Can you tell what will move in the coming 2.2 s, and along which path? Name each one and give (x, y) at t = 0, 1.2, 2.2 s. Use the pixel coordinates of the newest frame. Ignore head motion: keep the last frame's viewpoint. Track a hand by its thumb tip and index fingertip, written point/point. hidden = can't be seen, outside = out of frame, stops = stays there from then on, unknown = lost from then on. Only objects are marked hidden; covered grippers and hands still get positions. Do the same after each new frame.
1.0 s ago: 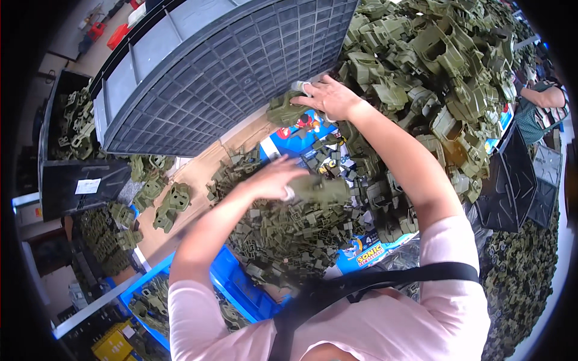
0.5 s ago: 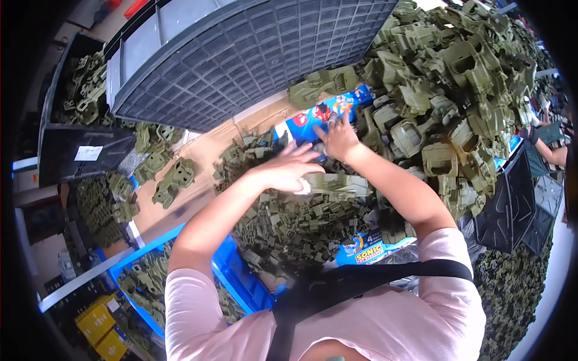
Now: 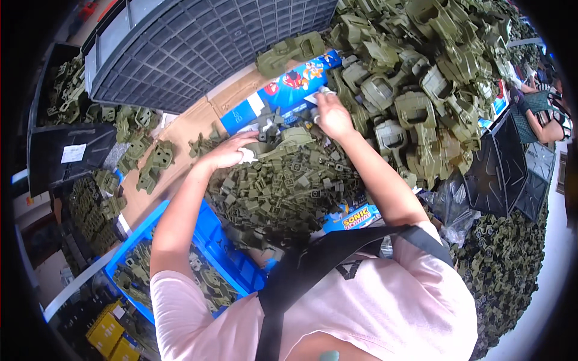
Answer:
olive green plastic toy chassis: (285, 146) (241, 288) (260, 271)
left hand: (241, 155)/(254, 143) (231, 305)/(238, 270) (248, 272)/(253, 243)
right hand: (317, 117)/(313, 103) (287, 150)/(299, 126) (349, 248)/(343, 241)

